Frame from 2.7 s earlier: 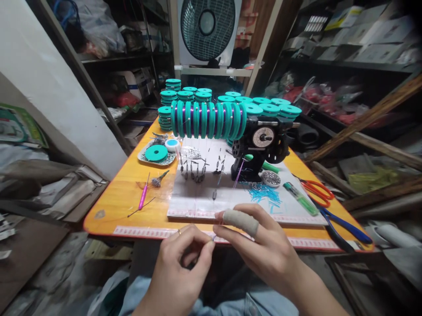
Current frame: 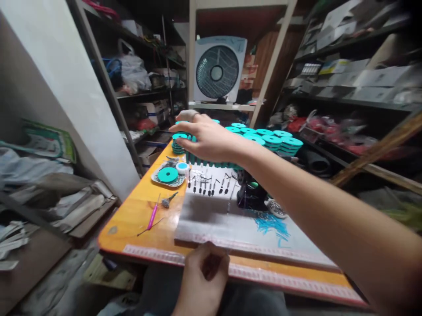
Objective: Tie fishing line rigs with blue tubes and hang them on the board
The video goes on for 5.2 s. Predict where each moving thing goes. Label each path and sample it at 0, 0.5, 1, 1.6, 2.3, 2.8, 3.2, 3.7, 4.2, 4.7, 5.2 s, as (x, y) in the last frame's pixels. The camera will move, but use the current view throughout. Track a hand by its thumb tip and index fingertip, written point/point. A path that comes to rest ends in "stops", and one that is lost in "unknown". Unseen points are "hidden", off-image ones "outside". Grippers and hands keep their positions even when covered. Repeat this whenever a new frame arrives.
small blue tube: (229, 252) (229, 251) (230, 251) (229, 254) (221, 258) (226, 271) (230, 278) (231, 276) (238, 283) (241, 289) (250, 296)
thin purple fishing line: (236, 211) (234, 217) (236, 220) (245, 205) (248, 207) (240, 226) (240, 231) (253, 217) (246, 231) (247, 233) (253, 236)
left hand: (226, 256)/(226, 266) (230, 260)/(226, 270) (227, 254)/(226, 267) (225, 259)/(225, 274) (216, 264)/(223, 274) (226, 270)/(225, 285) (228, 279)/(229, 293) (228, 289)/(242, 292) (238, 284)/(237, 300) (245, 293)/(241, 304) (236, 298)/(251, 308)

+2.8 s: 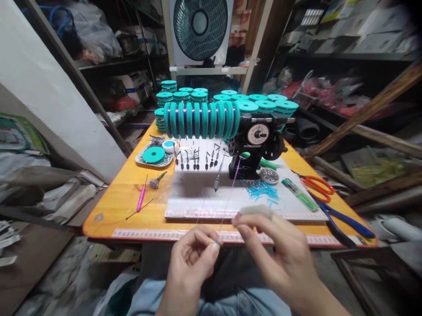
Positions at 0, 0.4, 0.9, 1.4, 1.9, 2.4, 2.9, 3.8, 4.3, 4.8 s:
small blue tube: (217, 241) (220, 248) (220, 247) (229, 250) (232, 256) (240, 261) (228, 250) (235, 256) (240, 256) (238, 253)
thin purple fishing line: (230, 197) (230, 201) (243, 186) (236, 201) (238, 203) (243, 205) (243, 185) (246, 191) (247, 183) (248, 184)
left hand: (216, 241)/(216, 254) (219, 249)/(220, 261) (218, 259)/(232, 260) (229, 251)/(228, 265) (236, 259)/(232, 269) (227, 265)/(241, 273) (222, 265)/(240, 269) (237, 257)/(228, 273) (236, 259)/(234, 275) (229, 262)/(241, 267)
right hand: (238, 229)/(231, 229) (242, 261)/(227, 259) (235, 244)/(222, 249) (255, 244)/(250, 244) (247, 266)/(239, 266) (265, 287)/(245, 272) (249, 258)/(233, 266) (240, 265)/(243, 270) (249, 244)/(238, 240) (242, 243)/(233, 251)

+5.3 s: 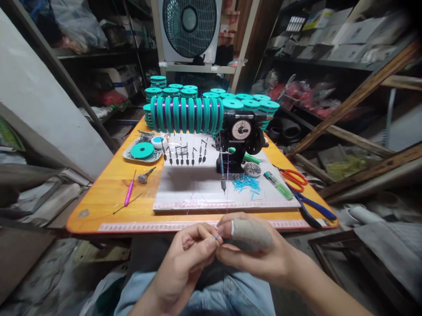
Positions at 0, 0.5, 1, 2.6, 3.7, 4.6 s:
small blue tube: (218, 239) (225, 231) (222, 243) (224, 246) (227, 244) (219, 241)
thin purple fishing line: (228, 189) (231, 172) (229, 186) (230, 186) (232, 189) (223, 194)
left hand: (218, 239)/(211, 255) (217, 247)/(230, 251) (220, 241)/(217, 257) (224, 244)/(220, 259) (220, 245)/(223, 256) (218, 244)/(218, 256)
right hand: (222, 254)/(220, 240) (221, 214)/(215, 216) unknown

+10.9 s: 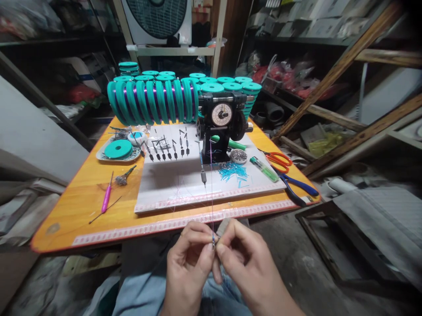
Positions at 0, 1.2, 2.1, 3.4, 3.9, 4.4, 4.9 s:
right hand: (214, 243)/(225, 258) (219, 243)/(224, 260) (217, 248)/(225, 273) (216, 249)/(223, 278) (216, 249)/(223, 275) (218, 244)/(219, 253) (216, 248)/(200, 248)

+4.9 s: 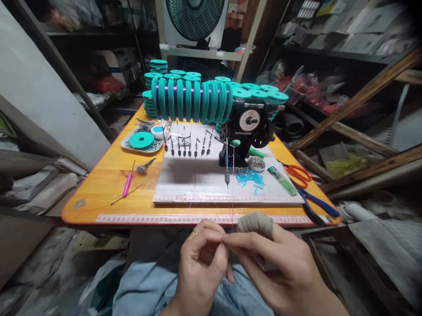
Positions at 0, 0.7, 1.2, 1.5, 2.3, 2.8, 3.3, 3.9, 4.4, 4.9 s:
small blue tube: (232, 238) (233, 239) (241, 243) (234, 238) (230, 237) (230, 236) (226, 235) (230, 237) (232, 236) (228, 237)
left hand: (228, 242)/(234, 251) (240, 243)/(234, 247) (237, 240)/(242, 255) (233, 238)/(237, 252) (231, 237)/(230, 244) (231, 237)/(229, 243) (228, 233)/(227, 238) (231, 235)/(230, 236) (236, 237)/(234, 241) (230, 236)/(229, 235)
right hand: (238, 247)/(223, 245) (244, 230)/(241, 232) (257, 223)/(257, 235) (254, 247)/(244, 242) (233, 252)/(234, 263) (224, 260)/(232, 253) (234, 248)/(229, 241) (233, 256)/(230, 259) (236, 255)/(238, 253) (226, 254)/(225, 258)

